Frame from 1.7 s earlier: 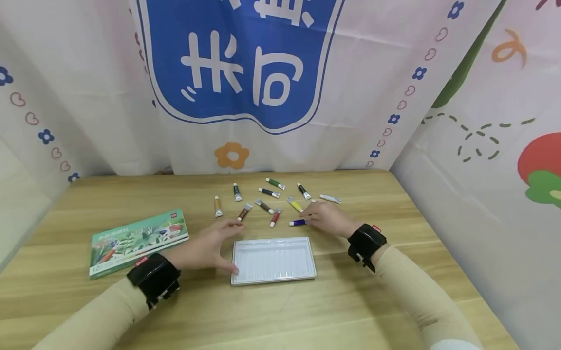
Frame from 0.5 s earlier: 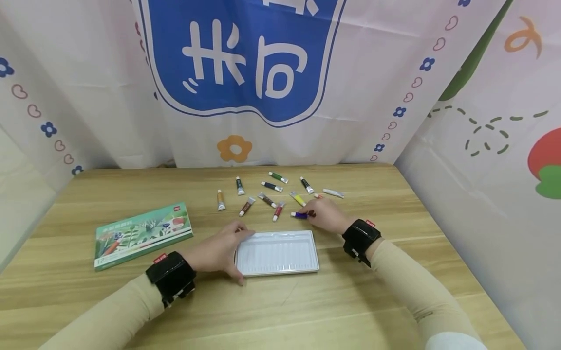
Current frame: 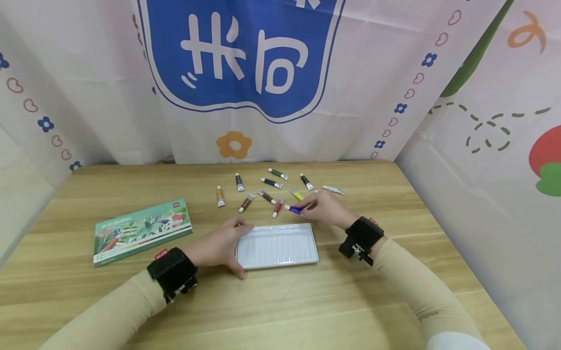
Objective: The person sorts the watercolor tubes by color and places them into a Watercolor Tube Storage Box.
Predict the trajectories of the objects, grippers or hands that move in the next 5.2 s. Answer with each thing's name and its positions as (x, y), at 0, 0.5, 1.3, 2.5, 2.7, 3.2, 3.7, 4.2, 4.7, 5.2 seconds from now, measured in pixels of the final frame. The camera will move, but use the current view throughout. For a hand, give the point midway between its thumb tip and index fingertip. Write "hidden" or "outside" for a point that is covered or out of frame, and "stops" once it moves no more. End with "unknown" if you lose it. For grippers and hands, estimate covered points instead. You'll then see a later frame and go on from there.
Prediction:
bright blue paint tube: (295, 210) (261, 235) (249, 251) stops
right hand: (291, 212) (258, 231) (242, 240) (235, 254) (236, 254) (237, 256) (252, 243) (270, 206) (263, 186) (263, 184)

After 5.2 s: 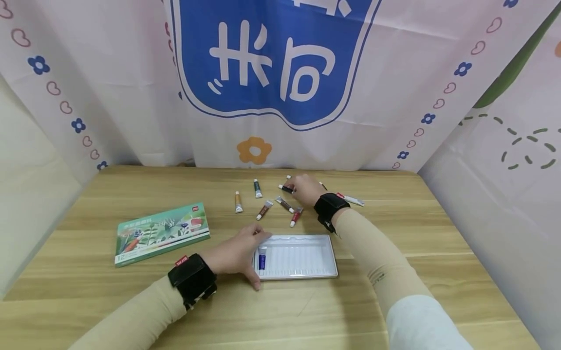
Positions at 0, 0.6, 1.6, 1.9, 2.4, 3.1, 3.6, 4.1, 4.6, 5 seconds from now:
dark navy paint tube: (288, 190) (287, 192) (284, 243) (279, 256) (271, 258) stops
right hand: (282, 191) (281, 194) (282, 240) (275, 247) (264, 247) (261, 245) (259, 252) (260, 258) stops

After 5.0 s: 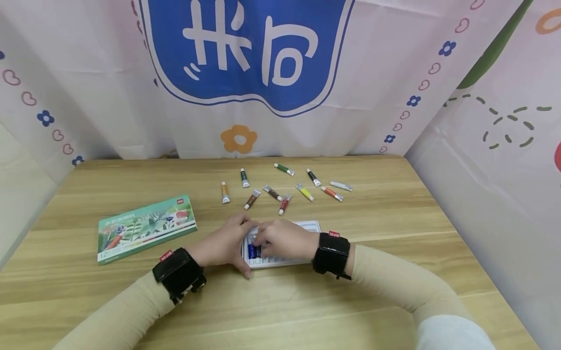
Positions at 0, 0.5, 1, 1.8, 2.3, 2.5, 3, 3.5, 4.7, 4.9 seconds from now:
black paint tube: (313, 177) (313, 177) (313, 177) (308, 177) (307, 179) (306, 180) (298, 190) (276, 228) (264, 249) (264, 249)
right hand: (250, 250) (273, 228) (305, 182) (301, 179) (302, 181) (302, 183) (296, 193) (275, 226) (253, 240) (253, 243)

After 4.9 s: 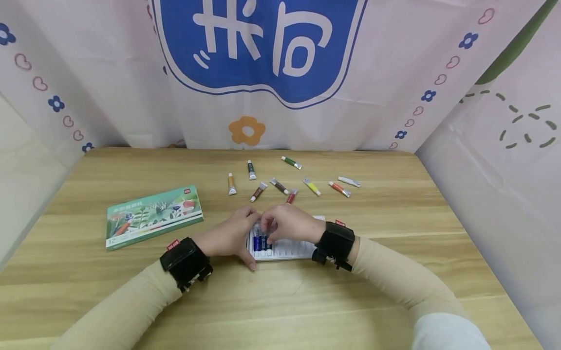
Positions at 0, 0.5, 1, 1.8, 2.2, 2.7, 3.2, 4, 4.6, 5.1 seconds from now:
dark green paint tube: (251, 169) (251, 169) (251, 169) (251, 169) (251, 169) (251, 169) (251, 169) (250, 176) (259, 177) (279, 201)
right hand: (259, 237) (261, 241) (259, 241) (262, 238) (265, 235) (257, 203) (238, 175) (245, 177) (249, 184) (267, 200)

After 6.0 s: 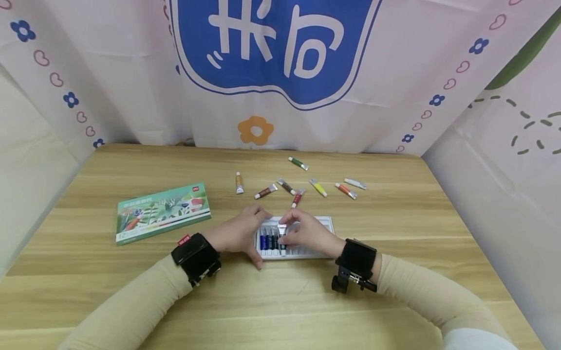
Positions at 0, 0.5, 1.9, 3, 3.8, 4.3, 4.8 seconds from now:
right hand: (272, 232) (271, 235) (272, 244) (287, 188) (284, 166) (291, 167) (290, 173)

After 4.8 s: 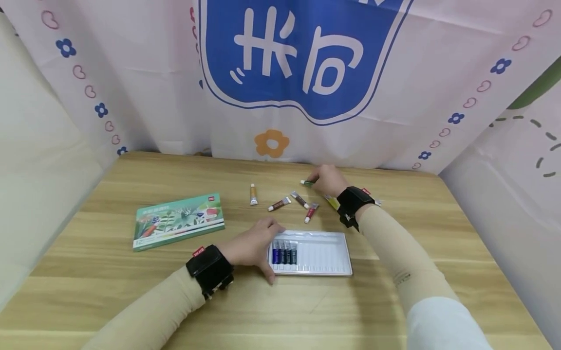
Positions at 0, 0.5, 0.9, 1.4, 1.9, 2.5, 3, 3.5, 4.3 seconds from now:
green paint tube: (309, 183) (308, 206) (311, 238) (311, 252) (306, 255) stops
right hand: (304, 185) (304, 208) (309, 234) (307, 243) (297, 244) (292, 247) (293, 253) stops

